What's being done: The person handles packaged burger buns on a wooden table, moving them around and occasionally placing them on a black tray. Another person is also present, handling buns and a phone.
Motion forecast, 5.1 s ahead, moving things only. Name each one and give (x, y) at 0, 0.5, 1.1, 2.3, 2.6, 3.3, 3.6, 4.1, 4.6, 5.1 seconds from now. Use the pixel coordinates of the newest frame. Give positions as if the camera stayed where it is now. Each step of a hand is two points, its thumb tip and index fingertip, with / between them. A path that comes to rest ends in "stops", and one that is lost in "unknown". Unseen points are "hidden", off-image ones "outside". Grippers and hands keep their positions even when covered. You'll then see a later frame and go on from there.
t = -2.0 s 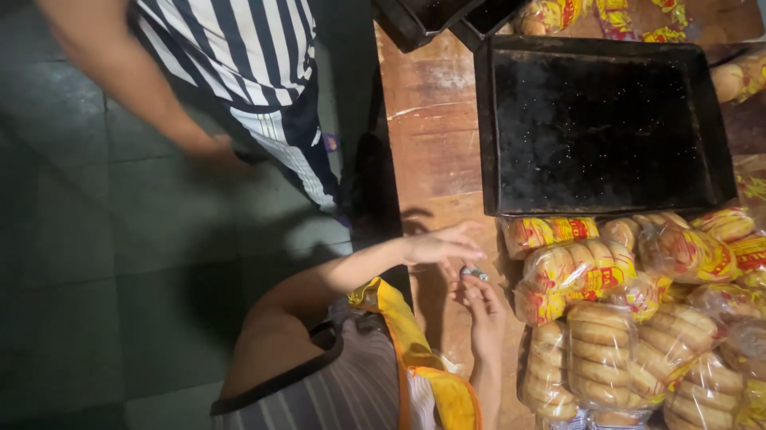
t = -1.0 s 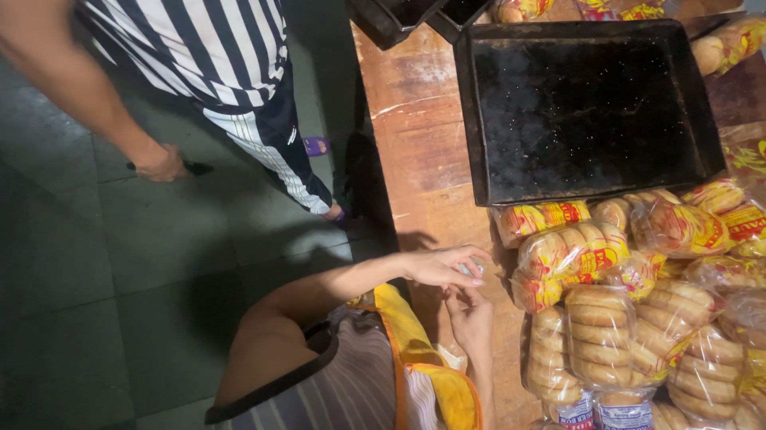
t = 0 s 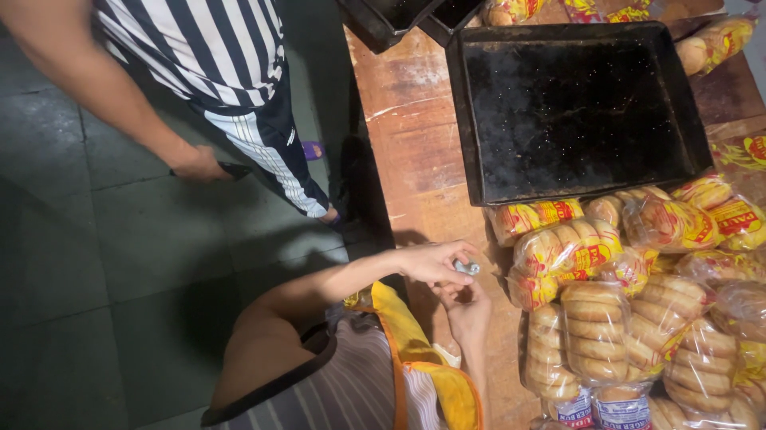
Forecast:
small bottle with silver spout cap: (464, 269) (473, 269) (472, 270) (506, 274) (506, 274) (501, 266) (502, 266) (512, 274) (517, 276) (560, 264)
left hand: (468, 281)/(476, 253) (468, 285)/(478, 261) (468, 282)/(475, 257) (438, 288)/(437, 284) (441, 274)/(452, 253) (459, 270)/(483, 255) (461, 267)/(485, 253) (448, 254)/(470, 239) (437, 246)/(456, 232) (437, 245)/(443, 227)
right hand: (439, 288)/(447, 278) (442, 290)/(449, 270) (450, 288)/(466, 269) (441, 318)/(459, 287) (443, 331)/(453, 302) (464, 274)/(492, 264) (466, 272)/(488, 265) (476, 281)/(495, 275) (479, 284)/(503, 277) (511, 271)/(539, 264)

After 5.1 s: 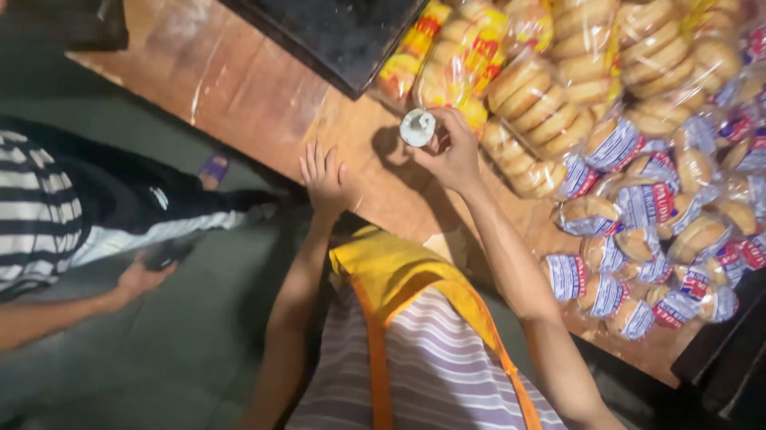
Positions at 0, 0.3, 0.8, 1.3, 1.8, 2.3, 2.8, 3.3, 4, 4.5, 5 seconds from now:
small bottle with silver spout cap: (419, 129) (446, 11) outside outside outside outside hidden hidden hidden outside outside
left hand: (344, 165)/(333, 146) (341, 159)/(330, 140) (345, 160)/(333, 140) (344, 159)/(332, 139) (345, 163)/(334, 144) (341, 177)/(329, 157) (334, 174)/(319, 156) (332, 172)/(319, 153) (326, 169)/(314, 152) stops
right hand: (408, 145)/(425, 113) (436, 46)/outside outside outside outside outside (440, 47)/(448, 45) (411, 217)/(419, 188) (374, 206)/(376, 162) (366, 202)/(368, 152) (414, 155)/(450, 98)

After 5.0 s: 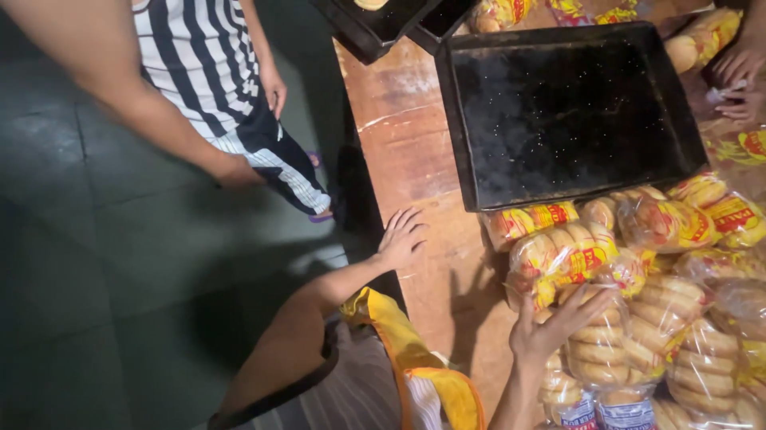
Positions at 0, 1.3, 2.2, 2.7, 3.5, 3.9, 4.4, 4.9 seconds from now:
left hand: (424, 242)/(427, 227) (440, 225)/(432, 212) (442, 225)/(439, 209) (449, 210)/(435, 213) (455, 222)/(440, 234) (483, 271)/(474, 279) (469, 275)/(460, 300) (494, 300)/(496, 282)
right hand: (526, 292)/(587, 281) (618, 338)/(572, 298) outside (656, 310)/(751, 277) (531, 309)/(607, 291) (455, 292)/(472, 278) (479, 315)/(500, 306) (503, 319)/(519, 316)

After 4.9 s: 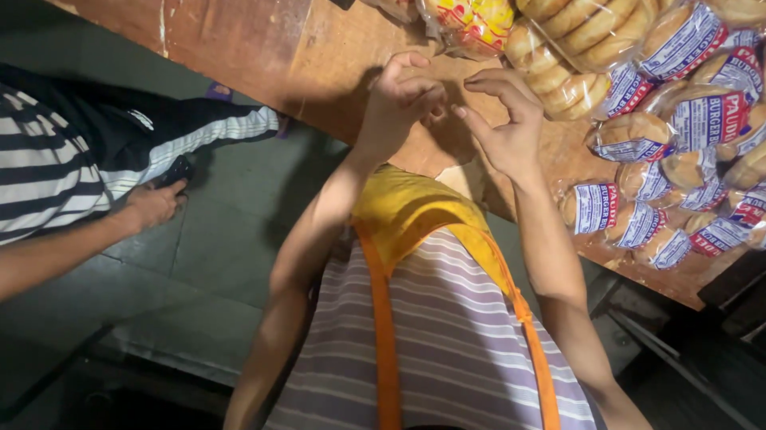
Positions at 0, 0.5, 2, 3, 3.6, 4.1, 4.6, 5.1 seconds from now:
left hand: (437, 93)/(425, 66) (439, 97)/(428, 66) (414, 116)/(409, 113) (411, 109)/(383, 120) (299, 75)/(289, 97) (311, 78)/(298, 104) (324, 89)/(305, 95) (325, 81)/(304, 100)
right hand: (459, 109)/(472, 89) (451, 105)/(458, 98) (443, 111)/(430, 113) (445, 130)/(440, 108) (427, 146)/(442, 109) (419, 140)/(432, 106) stops

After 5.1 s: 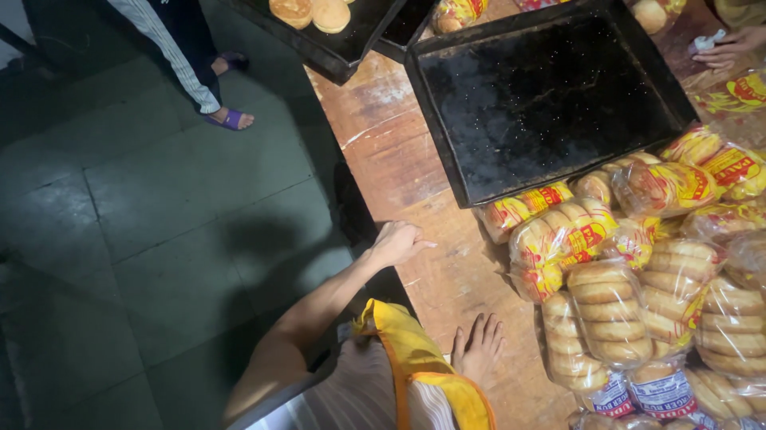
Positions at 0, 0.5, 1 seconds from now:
left hand: (434, 246)/(412, 246) (419, 227)/(408, 231) (367, 211)/(362, 213)

